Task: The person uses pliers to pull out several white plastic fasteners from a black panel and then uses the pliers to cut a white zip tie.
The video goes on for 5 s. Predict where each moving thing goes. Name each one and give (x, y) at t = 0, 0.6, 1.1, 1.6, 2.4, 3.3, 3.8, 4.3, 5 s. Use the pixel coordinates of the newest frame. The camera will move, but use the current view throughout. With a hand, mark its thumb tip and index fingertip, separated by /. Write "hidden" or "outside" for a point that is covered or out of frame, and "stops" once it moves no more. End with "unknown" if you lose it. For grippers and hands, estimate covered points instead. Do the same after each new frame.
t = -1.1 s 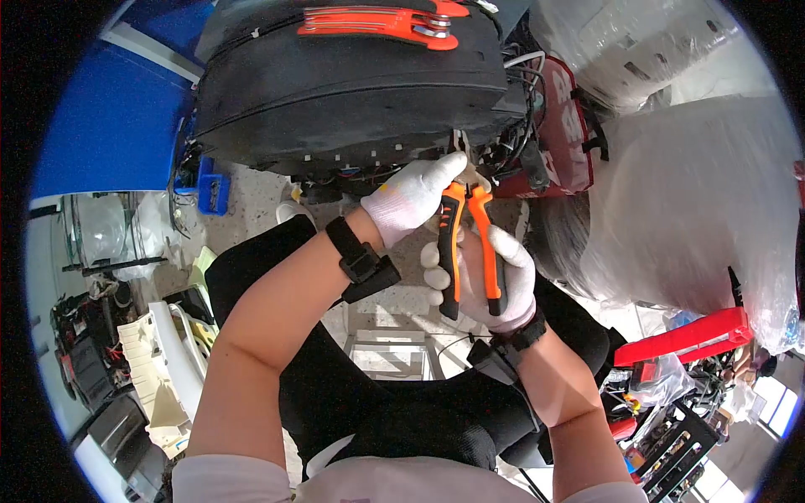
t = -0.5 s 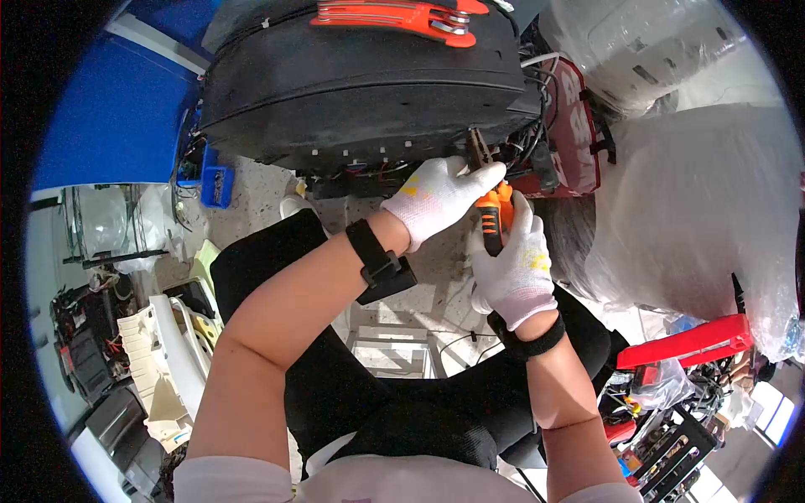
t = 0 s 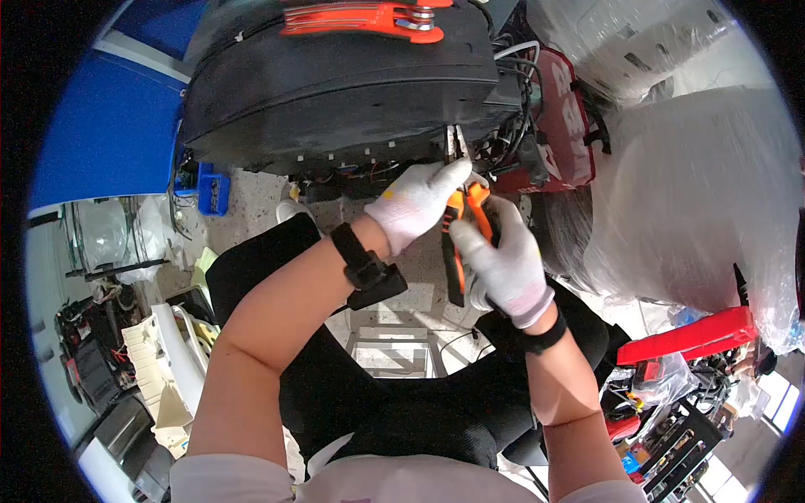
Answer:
orange and black pliers: (463, 207) (460, 210) (475, 203) (464, 216) (457, 209) (463, 210) (481, 203) (459, 212) (481, 202)
left hand: (466, 162)/(476, 186) (456, 153)/(465, 181) (478, 164)/(465, 182) (470, 185)/(450, 188) (462, 190)/(438, 185) (460, 176)/(443, 184) (482, 172)/(469, 192) (453, 168)/(464, 186) (479, 171)/(468, 200)
right hand: (459, 229)/(481, 202) (452, 244)/(441, 230) (470, 250)/(498, 198) (470, 265)/(458, 251) (475, 248)/(437, 211) (478, 226)/(436, 232) (465, 232)/(507, 202) (487, 234)/(430, 244) (471, 241)/(521, 198)

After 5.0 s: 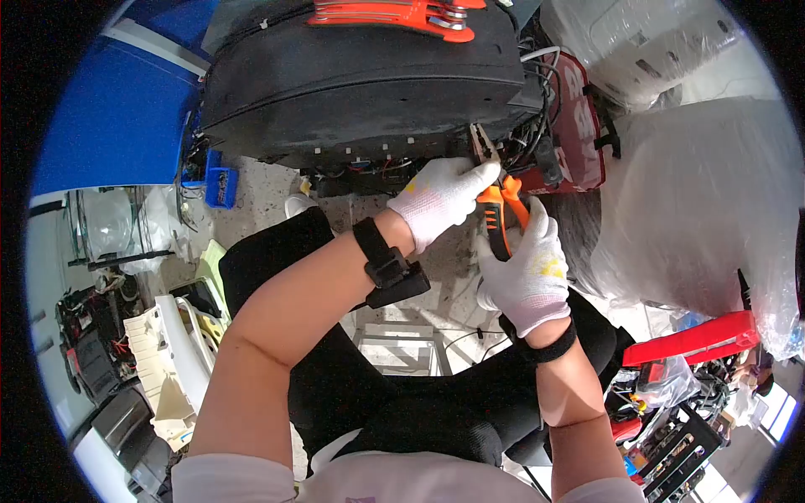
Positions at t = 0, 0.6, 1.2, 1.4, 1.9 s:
orange and black pliers: (498, 201) (472, 206) (507, 198) (503, 201) (480, 215)
left hand: (498, 170)/(486, 198) (471, 160)/(474, 176) (468, 165)/(449, 178) (463, 167)/(446, 179) (436, 140)/(433, 147)
right hand: (487, 239)/(536, 198) (475, 252)/(437, 234) (513, 243)/(543, 189) (503, 241)/(532, 193) (479, 265)/(462, 249)

